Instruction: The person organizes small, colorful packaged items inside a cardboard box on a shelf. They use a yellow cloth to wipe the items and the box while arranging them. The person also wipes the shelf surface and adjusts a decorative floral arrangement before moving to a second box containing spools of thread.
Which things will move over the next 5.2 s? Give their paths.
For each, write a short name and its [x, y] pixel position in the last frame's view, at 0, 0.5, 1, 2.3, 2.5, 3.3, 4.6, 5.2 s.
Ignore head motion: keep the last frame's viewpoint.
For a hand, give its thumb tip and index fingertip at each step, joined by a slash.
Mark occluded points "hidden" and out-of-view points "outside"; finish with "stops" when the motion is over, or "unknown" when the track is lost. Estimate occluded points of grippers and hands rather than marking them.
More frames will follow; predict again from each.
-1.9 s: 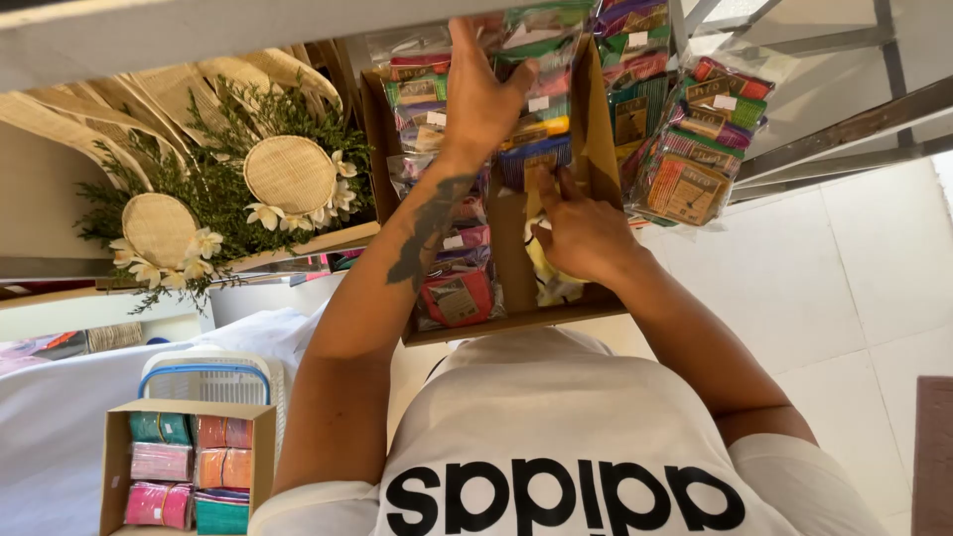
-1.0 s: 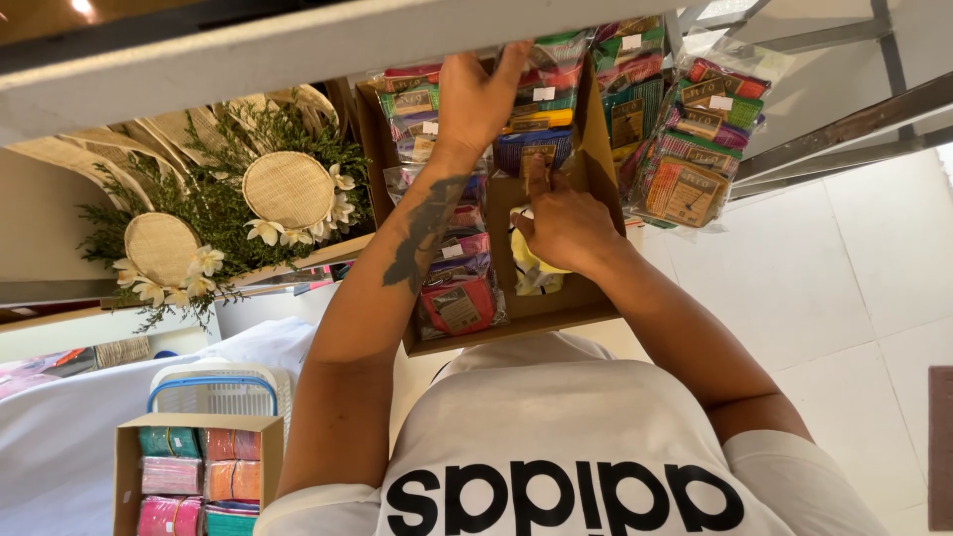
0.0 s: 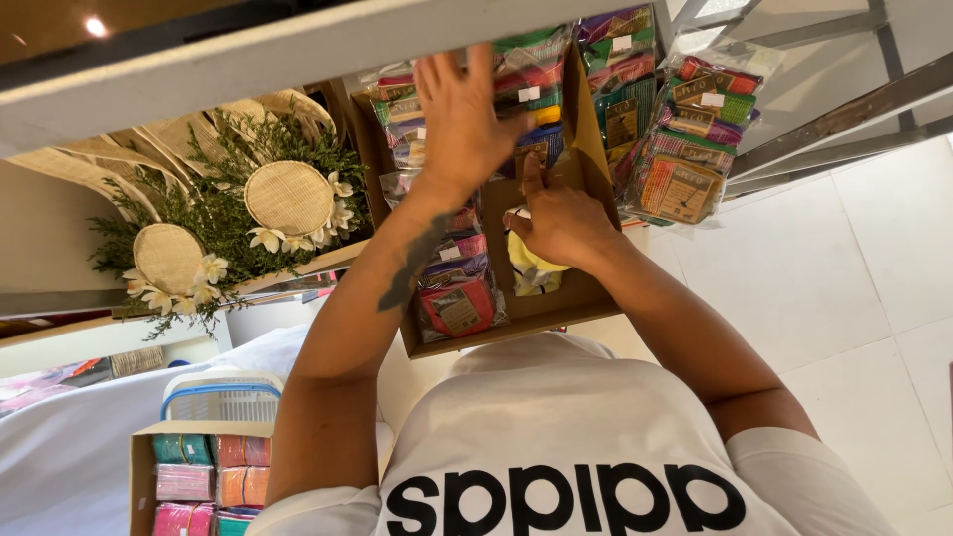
yellow patterned cloth: [532, 259] [545, 263] [542, 244] [545, 315] [530, 328] [525, 329] [492, 182] [488, 180]
pouch pack with blue front: [529, 101] [539, 105] [533, 111] [514, 215] [481, 240] [451, 271] [446, 273] [433, 263]
pouch pack with red, green and purple top: [402, 119] [402, 119] [402, 119] [402, 119] [402, 119] [402, 119] [411, 119] [401, 96]
left hand: [534, 119]/[490, 8] [510, 138]/[552, 58] [508, 146]/[542, 67] [456, 269]/[451, 208] [434, 297]/[429, 207] [457, 315]/[386, 266] [469, 335]/[418, 265] [435, 318]/[424, 256]
right hand: [512, 216]/[537, 156] [547, 241]/[540, 210] [538, 203]/[573, 134] [525, 278]/[536, 240] [502, 290]/[527, 241] [454, 282]/[490, 248] [448, 132]/[452, 122] [445, 119]/[442, 75]

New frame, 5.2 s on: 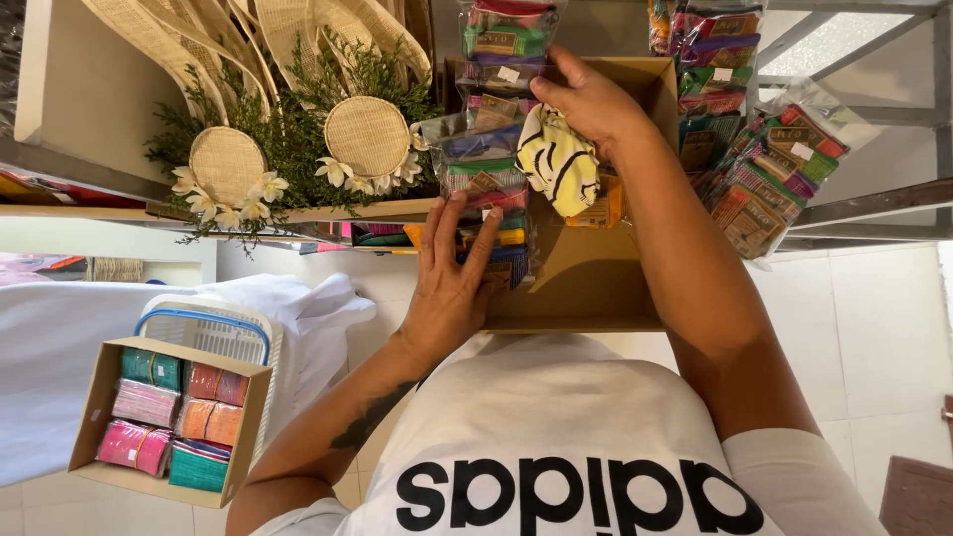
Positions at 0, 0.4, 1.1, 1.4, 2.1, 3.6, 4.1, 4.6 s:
yellow patterned cloth: [558, 161] [562, 169] [594, 279] [579, 281] [623, 249] [570, 336] [563, 324] [551, 291]
pouch pack with blue front: [491, 226] [492, 222] [506, 246] [506, 251] [536, 248] [486, 159] stops
pouch pack with yellow front: [596, 205] [596, 205] [596, 205] [596, 205] [607, 152] [507, 282] [515, 252] [505, 208]
left hand: [483, 280]/[497, 213] [473, 282]/[491, 209] [507, 268]/[446, 178] [507, 221]/[431, 149] [553, 221]/[488, 133] [510, 312]/[492, 244] [511, 287]/[472, 216] [502, 255]/[449, 183]
right hand: [537, 89]/[541, 46] [555, 92]/[551, 53] [563, 212]/[559, 167] [559, 220]/[538, 174] [610, 187]/[651, 138] [536, 311]/[549, 293] [530, 287]/[560, 279] [523, 248]/[546, 234]

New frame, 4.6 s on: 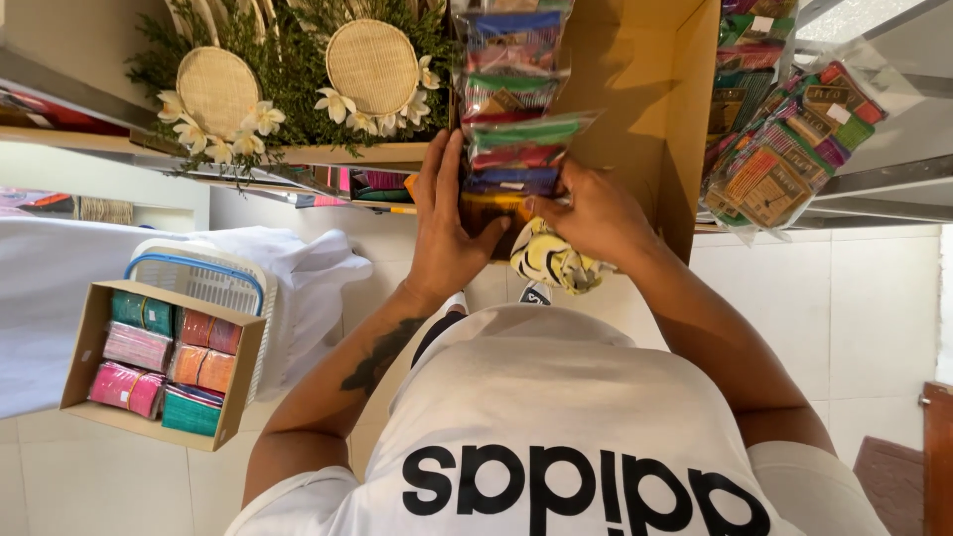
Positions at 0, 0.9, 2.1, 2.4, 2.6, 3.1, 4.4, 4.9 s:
yellow patterned cloth: [557, 259] [548, 190] [574, 211] [615, 234] [602, 203] [606, 220] [796, 237] [781, 213]
pouch pack with yellow front: [515, 167] [500, 136] [513, 153] [493, 158] [482, 156] [506, 162] [495, 162] [495, 162]
pouch pack with orange front: [798, 144] [798, 144] [798, 144] [798, 144] [798, 144] [798, 144] [847, 118] [716, 141]
large open cardboard box: [578, 119] [579, 106] [565, 104] stops
left hand: [508, 218]/[458, 134] [494, 198]/[464, 142] [490, 193]/[441, 129] [529, 244]/[513, 201] [523, 238]/[502, 194] [578, 273]/[553, 203] [743, 183]/[737, 101] [673, 219]/[653, 120]
right hand: [530, 212]/[555, 198] [543, 196]/[561, 156] [574, 188]/[568, 127] [618, 201]/[590, 151] [614, 158]/[596, 125] [629, 197]/[631, 165] [834, 238]/[826, 193] [799, 219]/[825, 161]

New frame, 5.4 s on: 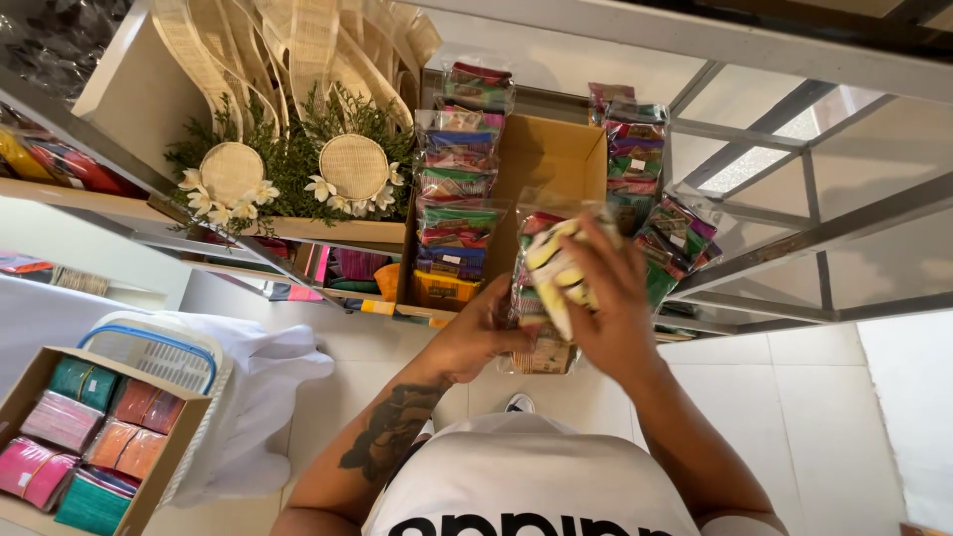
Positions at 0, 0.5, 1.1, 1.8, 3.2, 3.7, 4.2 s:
yellow patterned cloth: [564, 272] [548, 277] [623, 306] [635, 246] [572, 187] [559, 191] [582, 187]
pouch pack with orange front: [545, 290] [514, 269] [549, 283] [578, 208] [527, 155] [524, 158] [531, 162]
large open cardboard box: [503, 217] [503, 217] [503, 217] [501, 235] [500, 244] stops
left hand: [537, 352]/[539, 277] [521, 331]/[499, 246] [527, 343]/[528, 261] [504, 345]/[508, 337] [540, 227]/[531, 180] [527, 223]/[525, 178] [532, 220]/[534, 171]
right hand: [562, 283]/[562, 243] [540, 285]/[550, 248] [597, 291]/[600, 247] [622, 205]/[626, 192] [564, 179]/[588, 122] [557, 196]/[570, 149] [588, 203]/[598, 148]

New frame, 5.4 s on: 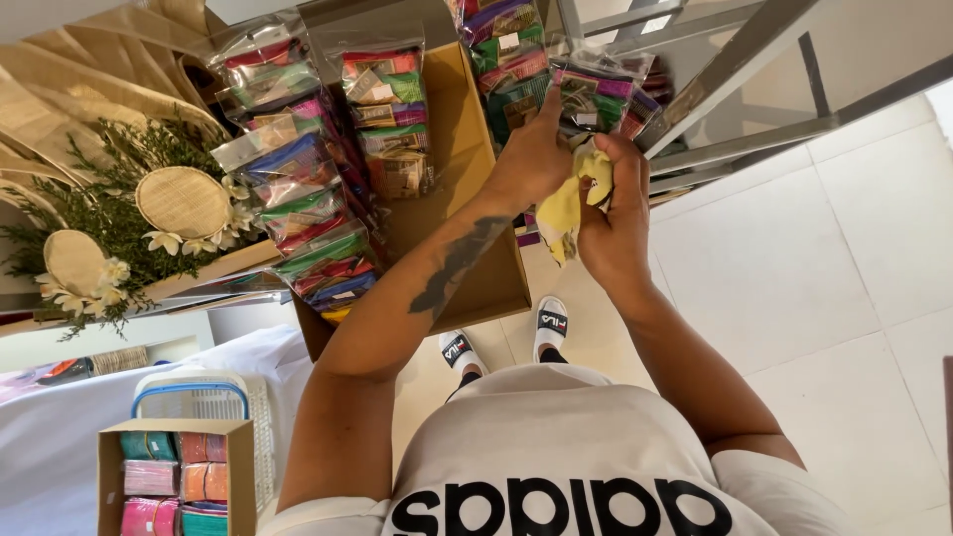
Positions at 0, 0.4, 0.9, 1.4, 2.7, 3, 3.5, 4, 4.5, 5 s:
yellow patterned cloth: [573, 198] [568, 194] [542, 167] [485, 212] [430, 211] [432, 195] [451, 201] [463, 240] [462, 222] [575, 192]
pouch pack with green front: [591, 107] [598, 99] [507, 143] [414, 173] [395, 162] [392, 158] [402, 153] [400, 159] [386, 164] [406, 178]
left hand: [557, 149]/[550, 91] [560, 127]/[559, 107] [496, 168]/[486, 109] [391, 198]/[351, 146] [443, 232]/[429, 177] [441, 224]/[430, 179] [445, 215]/[441, 173] [442, 237]/[435, 197] [439, 219]/[428, 166] [542, 198]/[552, 137]
right hand: [586, 185]/[597, 140] [584, 192]/[597, 148] [552, 133]/[556, 88] [454, 203]/[469, 141] [456, 238]/[420, 174] [442, 207]/[427, 166] [465, 219]/[451, 170] [461, 235]/[459, 188] [470, 219]/[449, 171] [580, 198]/[576, 150]

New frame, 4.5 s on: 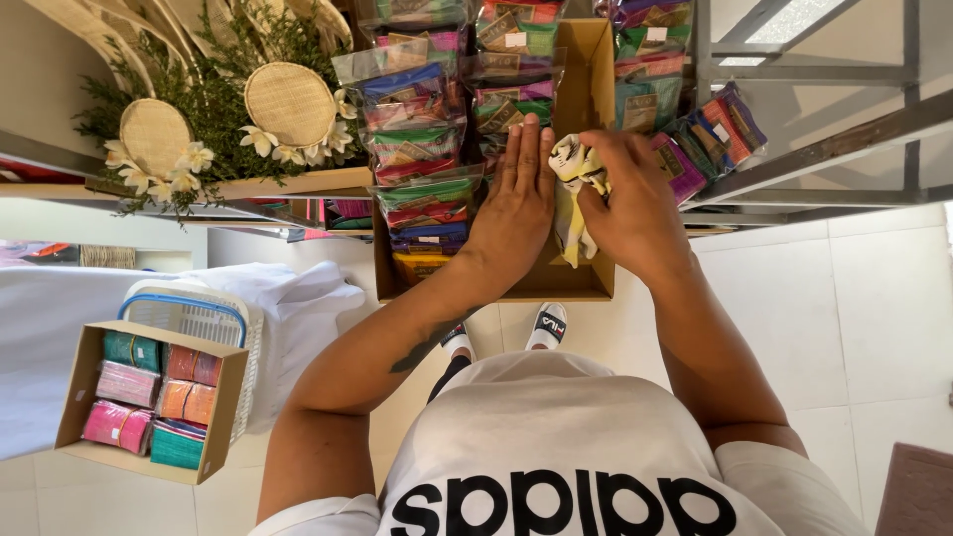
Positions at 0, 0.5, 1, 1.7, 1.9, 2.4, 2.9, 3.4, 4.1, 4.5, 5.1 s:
yellow patterned cloth: [578, 194] [698, 192] [684, 199] [699, 203] [732, 188] [728, 177] [632, 158] [654, 149] [588, 205] [570, 205] [568, 221]
pouch pack with green front: [514, 116] [540, 129] stops
pouch pack with magenta front: [706, 144] [706, 144] [721, 131] [746, 126] [771, 143] [742, 120] [648, 109] [572, 178] [540, 187] [547, 165] [540, 183]
left hand: [538, 188]/[549, 131] [646, 193]/[682, 133] [636, 191]/[664, 127] [671, 163]/[687, 116] [701, 161]/[712, 131] [680, 175]/[693, 104] [587, 235]/[596, 178] [538, 261]/[530, 190] [553, 250]/[494, 184] [560, 238]/[505, 171] [529, 257]/[520, 195]
right hand: [587, 193]/[582, 139] [702, 200]/[713, 151] [698, 208]/[711, 172] [711, 206]/[732, 179] [739, 193]/[756, 163] [723, 183]/[758, 153] [599, 207]/[606, 157] [629, 180]/[668, 76] [568, 227]/[586, 152] [564, 230]/[577, 161] [567, 245]/[572, 185]

